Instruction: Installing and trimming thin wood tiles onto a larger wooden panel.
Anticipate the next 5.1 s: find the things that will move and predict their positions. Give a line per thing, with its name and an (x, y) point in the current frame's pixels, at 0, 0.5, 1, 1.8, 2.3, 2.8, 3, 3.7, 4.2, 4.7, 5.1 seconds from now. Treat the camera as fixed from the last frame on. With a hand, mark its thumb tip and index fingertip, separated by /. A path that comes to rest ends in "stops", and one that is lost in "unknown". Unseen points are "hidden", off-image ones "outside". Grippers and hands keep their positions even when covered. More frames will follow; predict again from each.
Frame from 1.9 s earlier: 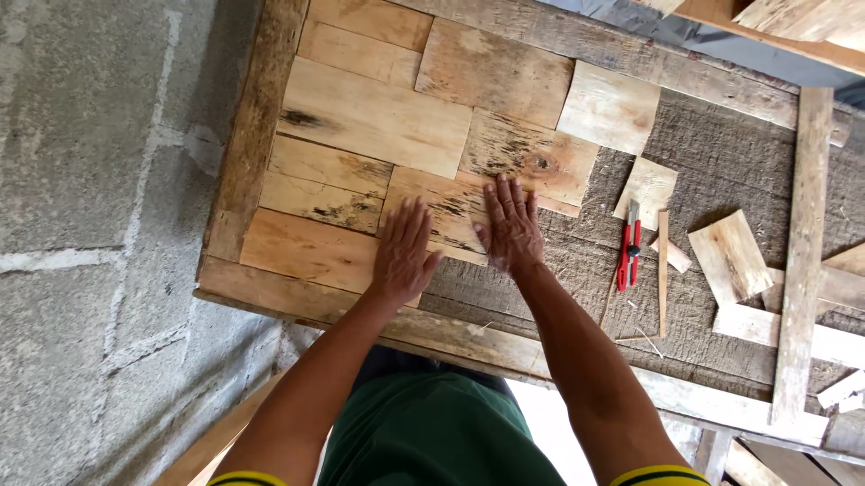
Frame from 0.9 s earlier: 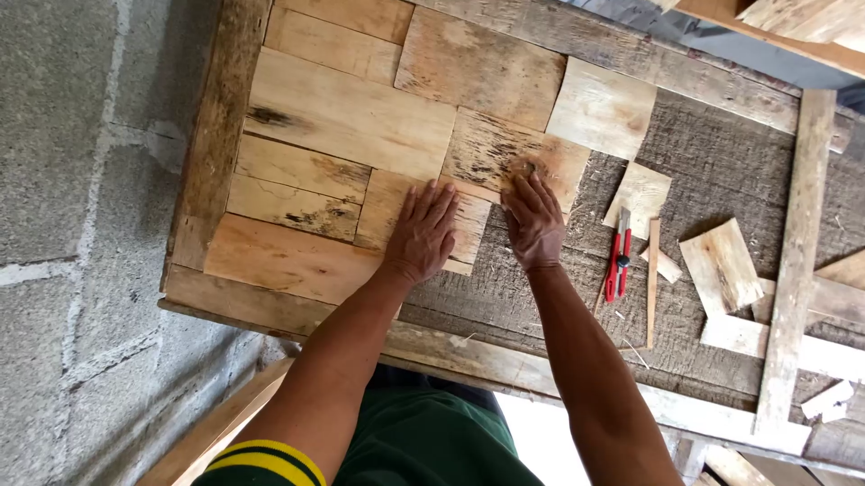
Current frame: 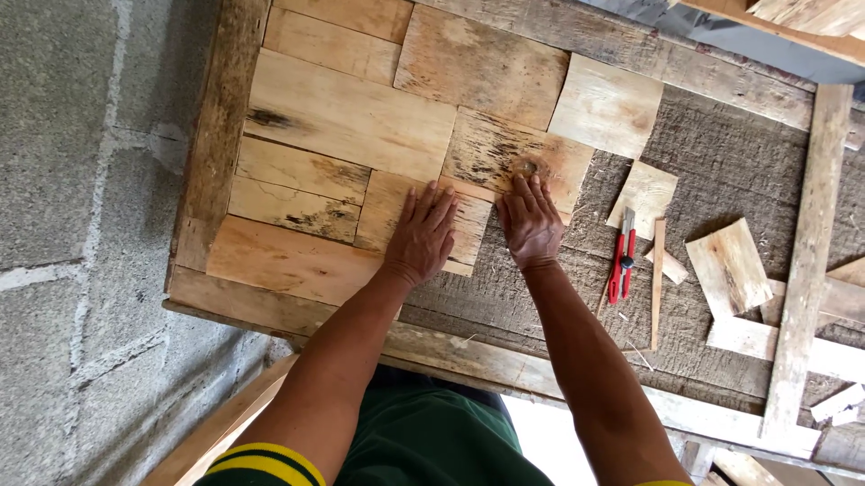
left hand: (455, 233)/(456, 195) (455, 232)/(457, 196) (456, 234)/(457, 199) (452, 234)/(451, 201) (450, 237)/(451, 205) (446, 230)/(445, 193) (447, 230)/(445, 190) (448, 237)/(447, 202) (457, 235)/(447, 210) (454, 250)/(443, 216) (447, 391)/(448, 349)
right hand: (500, 192)/(508, 191) (503, 200)/(510, 189) (466, 226)/(483, 187) (436, 171)/(437, 127) (433, 172)/(436, 128) (431, 108)/(449, 60) (435, 112)/(451, 68) (482, 274)/(513, 241) (547, 415)/(575, 394) (559, 413)/(584, 392) (536, 358)/(555, 329)

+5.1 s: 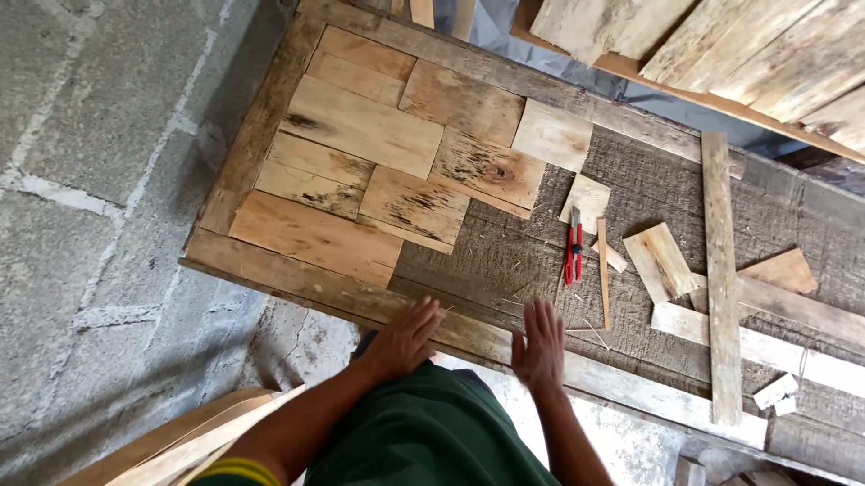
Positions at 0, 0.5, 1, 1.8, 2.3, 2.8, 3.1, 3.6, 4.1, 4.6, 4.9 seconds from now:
left hand: (437, 352)/(438, 314) (424, 374)/(427, 336) (427, 371)/(430, 332) (408, 316)/(403, 281) (339, 258)/(303, 233) (338, 258)/(302, 234) (337, 257)/(302, 233) (336, 258)/(301, 235) (336, 262)/(298, 238) (358, 286)/(330, 252) (466, 319)/(458, 277)
right hand: (514, 328)/(529, 301) (500, 253)/(513, 221) (498, 246)/(513, 217) (463, 311)/(476, 277) (417, 329)/(426, 288) (370, 281)/(379, 235) (367, 278)/(380, 235) (365, 278)/(379, 236) (432, 327)/(456, 294) (544, 352)/(587, 345) (601, 340)/(638, 332)

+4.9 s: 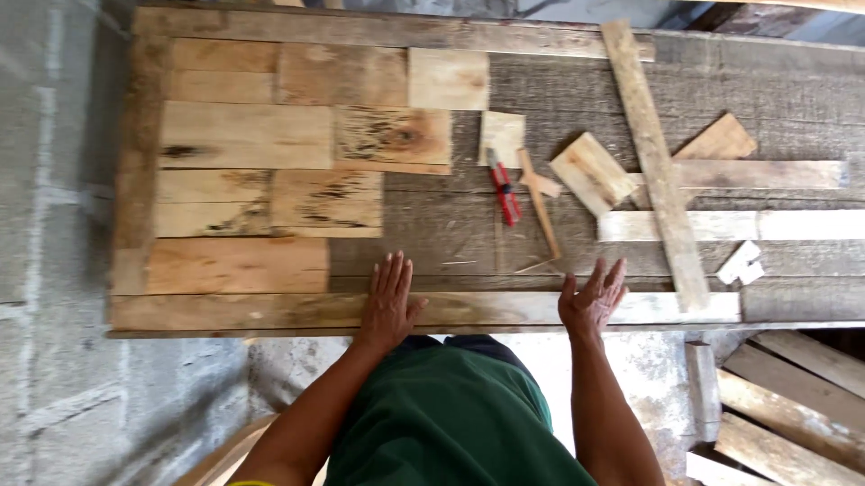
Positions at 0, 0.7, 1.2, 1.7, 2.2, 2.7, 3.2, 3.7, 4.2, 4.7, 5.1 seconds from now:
thin wood tile with a dark streak: (593, 173) (594, 174) (620, 179) (526, 224) (393, 250) (384, 248) (379, 249) (378, 247) (381, 247) (390, 248) (458, 254)
left hand: (424, 297)/(406, 258) (547, 204)/(506, 181) (524, 239)/(496, 211) (453, 259)/(430, 235) (347, 262)/(347, 249) (323, 268)/(321, 253) (330, 270)/(325, 261) (335, 271)/(326, 261) (329, 273)/(326, 262) stops
right hand: (570, 277)/(605, 258) (612, 208)/(641, 193) (639, 203)/(641, 205) (558, 242)/(555, 241) (434, 253)/(435, 253) (426, 249)/(430, 248) (419, 251)/(424, 251) (419, 250)/(424, 249) (421, 251)/(426, 248) (424, 250)/(428, 248) (476, 210)/(469, 211)

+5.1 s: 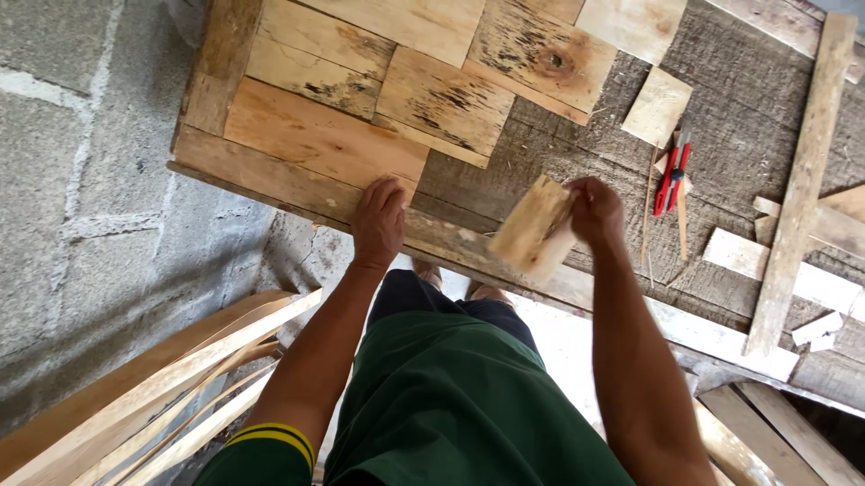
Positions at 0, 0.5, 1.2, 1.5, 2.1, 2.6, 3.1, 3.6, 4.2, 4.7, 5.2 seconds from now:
thin wood tile with a dark streak: (535, 227) (548, 215) (554, 189) (481, 186) (470, 187) stops
right hand: (578, 188)/(568, 186) (535, 248)/(599, 234) (590, 214)/(605, 205) (527, 180)/(534, 167) (508, 179)/(515, 170) (503, 176)/(511, 168) (502, 176)/(510, 169) (502, 175)/(510, 168) (502, 173)/(509, 166) (503, 190)/(532, 165) (507, 198)/(523, 182)

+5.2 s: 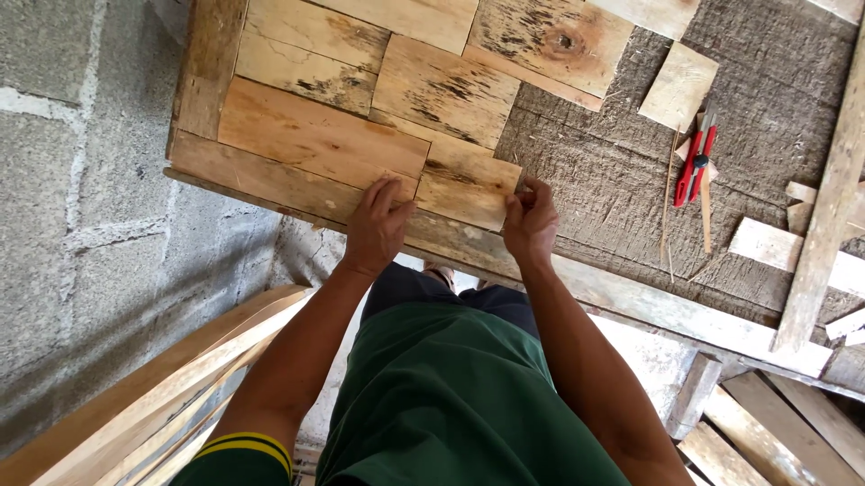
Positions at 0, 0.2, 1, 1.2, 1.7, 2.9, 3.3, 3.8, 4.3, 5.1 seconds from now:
thin wood tile with a dark streak: (468, 185) (468, 185) (498, 195) (483, 185) stops
left hand: (405, 212)/(410, 202) (404, 212)/(412, 203) (410, 202)/(414, 172) (408, 191)/(423, 159) (426, 189)/(428, 158) (425, 183)/(427, 157) (429, 184)/(424, 157) (429, 183)/(424, 157) (429, 184)/(425, 157) (436, 180)/(443, 169)
right hand: (511, 198)/(528, 181) (511, 196)/(517, 189) (542, 207)/(544, 207) (523, 193)/(525, 194) (517, 191)/(522, 193) (518, 190)/(523, 189) (516, 192)/(523, 191) (515, 191)/(523, 191) (515, 190)/(522, 192) (513, 203)/(523, 194)

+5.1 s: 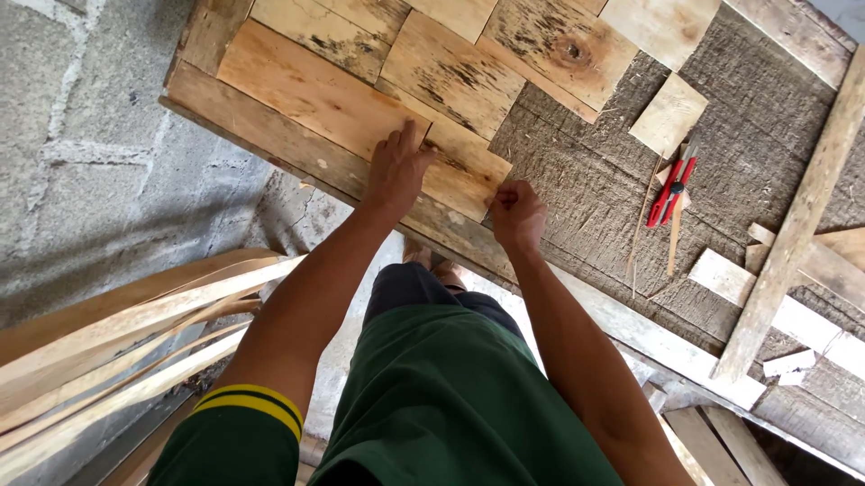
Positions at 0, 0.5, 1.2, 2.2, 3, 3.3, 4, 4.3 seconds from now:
red utility knife: (672, 186) (672, 186) (679, 182) (472, 153) (460, 147) stops
left hand: (420, 161)/(429, 152) (478, 181)/(440, 148) (493, 187)/(440, 150) (492, 186)/(443, 147) (489, 185)/(443, 148) stops
right hand: (490, 199)/(501, 192) (493, 199)/(504, 196) (677, 191)/(721, 188) (500, 172)/(482, 148) (490, 167)/(467, 141) (485, 169)/(465, 141) (485, 172)/(460, 141) (492, 169)/(463, 140)

